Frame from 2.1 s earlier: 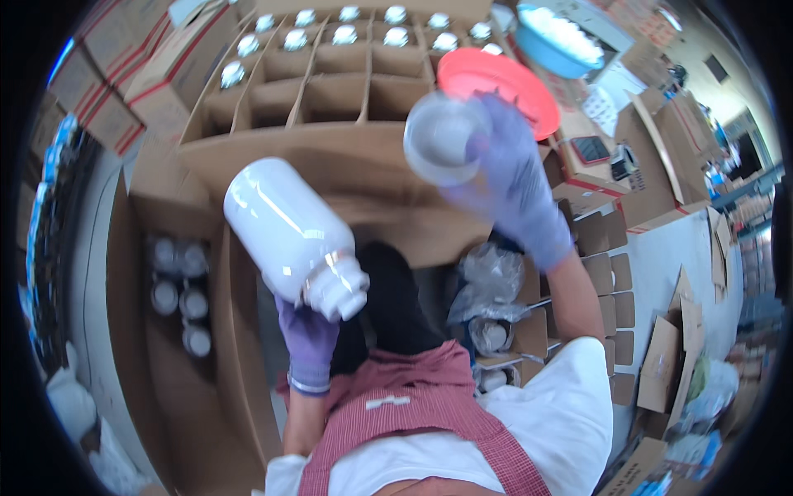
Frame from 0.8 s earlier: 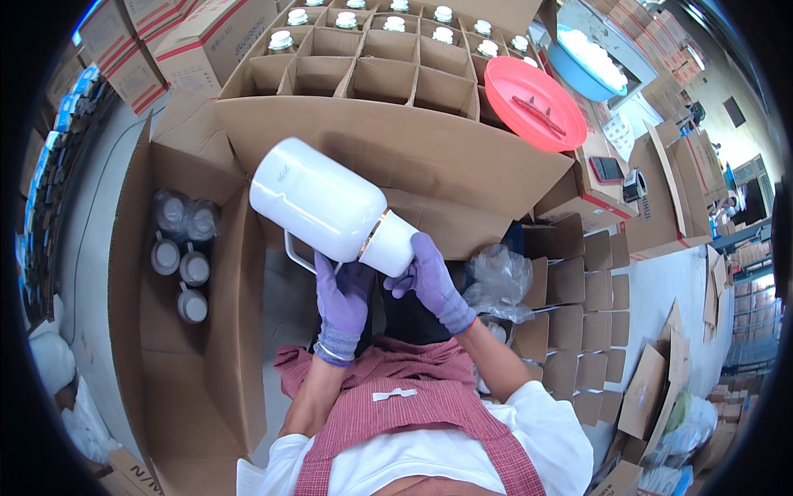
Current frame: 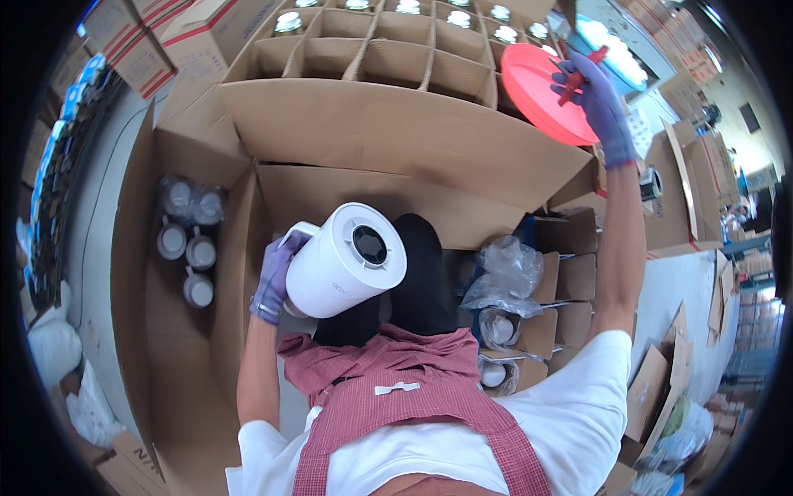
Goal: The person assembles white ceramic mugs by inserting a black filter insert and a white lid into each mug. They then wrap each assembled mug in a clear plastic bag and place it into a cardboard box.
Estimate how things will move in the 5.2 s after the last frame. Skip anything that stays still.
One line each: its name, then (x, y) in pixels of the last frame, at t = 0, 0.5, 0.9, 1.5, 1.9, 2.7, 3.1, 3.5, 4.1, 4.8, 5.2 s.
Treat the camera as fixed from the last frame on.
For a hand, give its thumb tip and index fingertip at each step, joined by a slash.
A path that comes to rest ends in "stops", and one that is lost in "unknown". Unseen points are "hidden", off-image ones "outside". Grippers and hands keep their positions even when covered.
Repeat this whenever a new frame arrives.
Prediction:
white thermos jug with handle: (339, 263) (333, 267) (340, 277) (352, 229) (356, 298) (395, 288) (395, 288) (395, 288) (395, 288) (395, 288) (380, 294)
red two-pronged wrench: (581, 76) (413, 276) (420, 281) (462, 223) (446, 287) (554, 126) (553, 115) (551, 107) (549, 95) stops
clear plastic bag: (177, 196) (177, 196) (177, 196) (177, 196) (177, 196) (177, 196) (177, 196) (175, 191) (325, 140) (426, 195) (449, 290)
left hand: (300, 234)/(314, 239) (325, 226)/(335, 238) (324, 231)/(333, 243) (293, 202)/(307, 197) (347, 259)/(358, 265) (332, 322)/(339, 308) (197, 217)/(190, 220) (201, 199)/(199, 203) (254, 206)/(270, 179) (339, 220)/(344, 203) (333, 306)/(325, 278)
right hand: (565, 63)/(556, 67) (403, 268)/(390, 261) (414, 283)/(402, 276) (456, 201)/(445, 215) (443, 289)/(431, 295) (525, 117)/(527, 119) (574, 94)/(579, 80) (454, 218)/(441, 202) (445, 120)/(430, 118) (447, 217)/(456, 195) (418, 356)/(422, 335)

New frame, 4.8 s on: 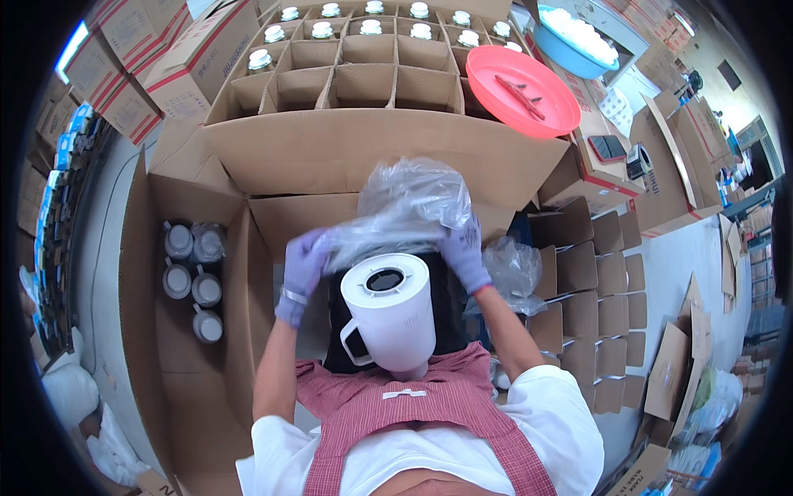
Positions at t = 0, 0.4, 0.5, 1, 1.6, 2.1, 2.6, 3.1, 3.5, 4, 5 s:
white thermos jug with handle: (392, 315) (380, 310) (384, 309) (563, 263) (611, 340) hidden hidden hidden hidden hidden hidden
white cup-shaped lid: (409, 371) (398, 368) (395, 368) (528, 332) (622, 355) hidden hidden hidden hidden hidden hidden
clear plastic bag: (406, 208) (437, 297) (436, 293) (610, 272) (613, 340) hidden hidden hidden hidden hidden hidden
white thermos jug with handle: (207, 324) (207, 324) (207, 324) (207, 324) (207, 324) (207, 324) (218, 327) (205, 335) (277, 231) (386, 295) (378, 316)
white cup-shaped lid: (209, 330) (209, 330) (209, 330) (209, 330) (209, 330) (209, 330) (223, 335) (235, 364) (346, 284) (539, 88) (538, 96)
left hand: (331, 244)/(334, 226) (336, 327)/(325, 301) (340, 315)/(337, 292) (493, 308)/(495, 282) (458, 336)/(475, 331) (259, 308)/(257, 293) (206, 307)/(194, 302) (195, 338)/(191, 333) (304, 283)/(295, 266) (367, 328)/(375, 323) (289, 294)/(307, 275)
right hand: (437, 227)/(443, 205) (426, 367)/(427, 346) (426, 379)/(440, 339) (561, 344)/(557, 319) (621, 353)/(639, 351) (607, 306)/(605, 307) (608, 271)/(613, 256) (399, 291)/(381, 258) (343, 305)/(340, 269) (538, 105)/(558, 69) (442, 268)/(439, 253)

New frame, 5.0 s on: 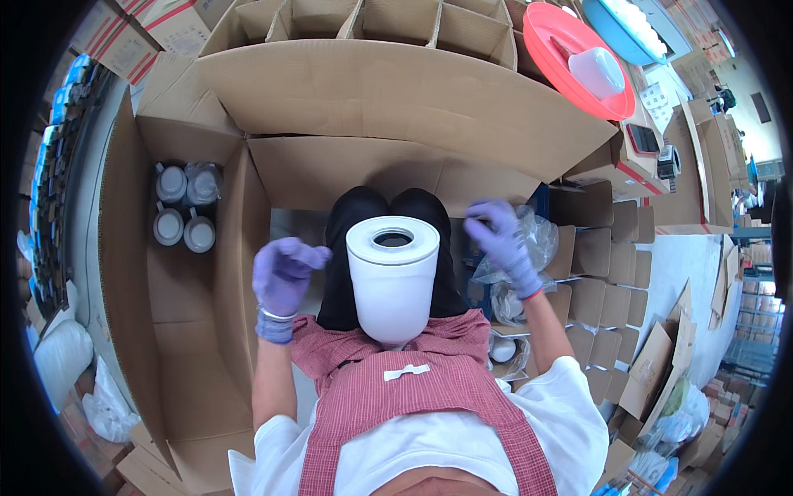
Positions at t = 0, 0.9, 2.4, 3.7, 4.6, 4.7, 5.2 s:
white thermos jug with handle: (393, 284) (393, 284) (393, 284) (373, 249) (405, 302) stops
white round base cap with black center: (393, 239) (406, 156) outside outside (436, 115) (443, 127) (388, 120)
silver glass vacuum liner: outside outside (349, 213) hidden (404, 278) stops
left hand: (290, 255)/(312, 234) (381, 211)/(398, 181) (329, 216)/(310, 165) (326, 240)/(343, 223) (472, 179)/(476, 113) (465, 200)/(487, 146) (334, 139)/(385, 120)
right hand: (462, 235)/(460, 218) (405, 134)/(401, 109) (439, 294)/(440, 255) (423, 295)/(445, 211) (442, 134)/(426, 95) (457, 145)/(426, 115) (424, 174)/(432, 128)

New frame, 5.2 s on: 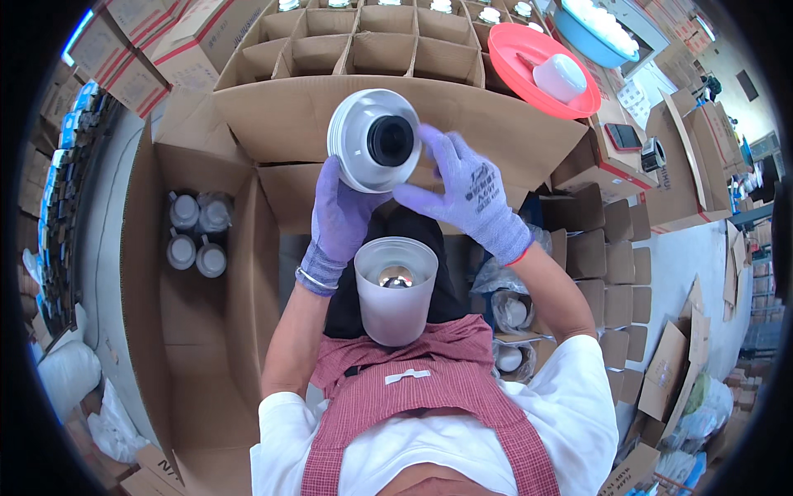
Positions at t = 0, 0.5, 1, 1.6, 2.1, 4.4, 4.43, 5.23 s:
red two-pronged wrench: (527, 60) (527, 60) (527, 60) (527, 60) (527, 60) (527, 60) (527, 60) (566, 52)
white thermos jug with handle: (395, 294) (395, 294) (399, 306) (395, 313) (422, 326) (330, 188) (331, 186) (351, 260)
white cup-shaped lid: (560, 77) (560, 77) (560, 77) (560, 77) (560, 77) (395, 231) (396, 227) hidden
white round base cap with black center: (375, 140) (410, 181) (402, 269) (399, 277) (469, 316) hidden hidden (379, 243)
left hand: (331, 157)/(373, 141) (420, 234)/(428, 178) (387, 301)/(416, 271) (400, 308)/(418, 277) (391, 293)/(393, 284) (338, 239)/(352, 215) (337, 239)/(352, 214) (301, 235)/(315, 238)
right hand: (408, 183)/(412, 143) (412, 203)/(405, 167) (405, 246)/(396, 226) (388, 257)/(382, 248) (471, 319)/(466, 309) (419, 266)/(437, 211) (418, 268)/(443, 201) (555, 48)/(553, 54)

